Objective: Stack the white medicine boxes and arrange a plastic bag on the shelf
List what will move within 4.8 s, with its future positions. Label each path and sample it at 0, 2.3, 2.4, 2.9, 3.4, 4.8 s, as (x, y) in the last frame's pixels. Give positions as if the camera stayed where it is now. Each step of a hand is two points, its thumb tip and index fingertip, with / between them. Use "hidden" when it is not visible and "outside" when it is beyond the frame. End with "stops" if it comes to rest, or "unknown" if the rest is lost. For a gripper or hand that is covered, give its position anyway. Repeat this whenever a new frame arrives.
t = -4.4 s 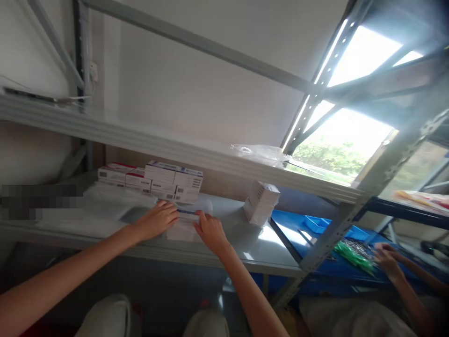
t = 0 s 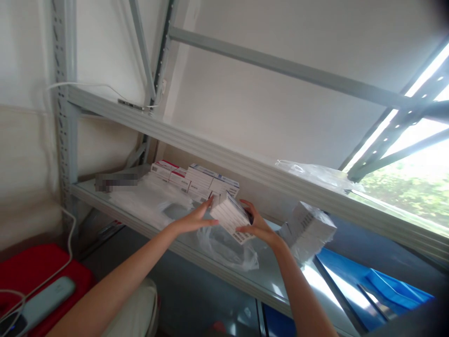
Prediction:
bundle of white and blue medicine boxes: (232, 218) (175, 165) stops
left hand: (216, 223)/(215, 195) (167, 167)/(170, 165) unknown

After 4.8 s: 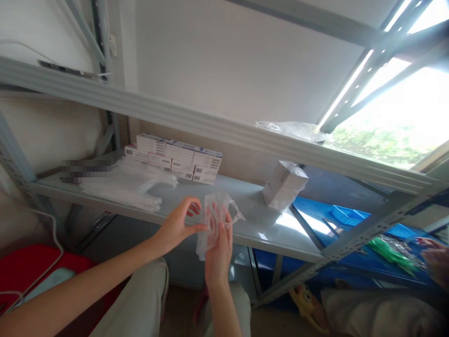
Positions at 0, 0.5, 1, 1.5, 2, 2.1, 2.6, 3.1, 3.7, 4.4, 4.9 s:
clear plastic bag: (216, 221) (212, 222) (199, 212) (191, 217) (191, 213) (191, 211) (202, 203) (209, 194) (209, 201) (210, 210) (210, 214)
left hand: (207, 227)/(200, 209) (194, 203)/(189, 203) (176, 183)/(173, 186) (171, 173)/(170, 177) (172, 176)/(170, 179) (172, 175)/(169, 179) (178, 168)/(175, 166) (189, 192)/(187, 204) (196, 198)/(192, 204) (196, 205)/(190, 210) (184, 218)/(178, 221)
right hand: (224, 222)/(225, 207) (242, 219)/(259, 211) (252, 214)/(250, 205) (243, 211)/(243, 209) (255, 213)/(255, 216) (252, 212)/(253, 214) (246, 194)/(246, 195) (211, 206)/(229, 197) (220, 215)/(217, 202) (232, 217)/(232, 206) (249, 220)/(246, 217)

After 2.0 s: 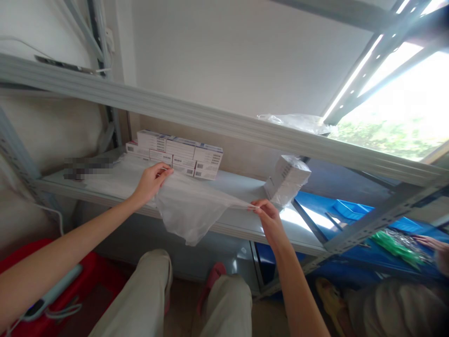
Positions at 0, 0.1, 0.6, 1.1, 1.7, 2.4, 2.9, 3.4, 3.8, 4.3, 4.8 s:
clear plastic bag: (193, 208) (193, 206) (204, 198) (210, 189) (210, 196) (212, 204) (211, 209) (208, 213) (210, 224) (205, 230) (206, 235)
left hand: (173, 171)/(171, 174) (172, 170)/(170, 174) (178, 163)/(175, 162) (190, 187)/(188, 199) (198, 193)/(194, 199) (197, 200)/(191, 204) (185, 212)/(180, 216) (188, 226)/(185, 218) (186, 240)/(190, 224) (178, 246)/(188, 230) (180, 247)/(188, 238)
right hand: (256, 206)/(257, 209) (253, 206)/(254, 207) (248, 188)/(248, 190) (212, 201)/(230, 192) (222, 210)/(218, 197) (234, 211)/(233, 201) (251, 214)/(247, 211) (246, 230)/(244, 228) (244, 210)/(240, 202) (195, 208)/(192, 205) (195, 202)/(200, 205)

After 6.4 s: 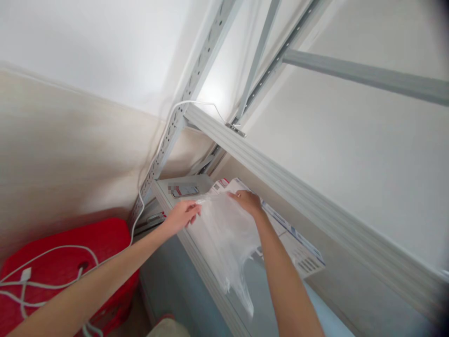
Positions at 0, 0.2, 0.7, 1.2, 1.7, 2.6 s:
clear plastic bag: (228, 239) (213, 231) (206, 229) (208, 216) stops
left hand: (203, 206)/(199, 216) (191, 200)/(186, 208) (188, 198)/(184, 205) (214, 282)/(239, 259) (214, 273)/(232, 270) outside
right hand: (229, 193)/(236, 198) (215, 189)/(222, 194) (221, 197)/(225, 197) (235, 242)/(238, 215) (243, 240)/(246, 223) unknown

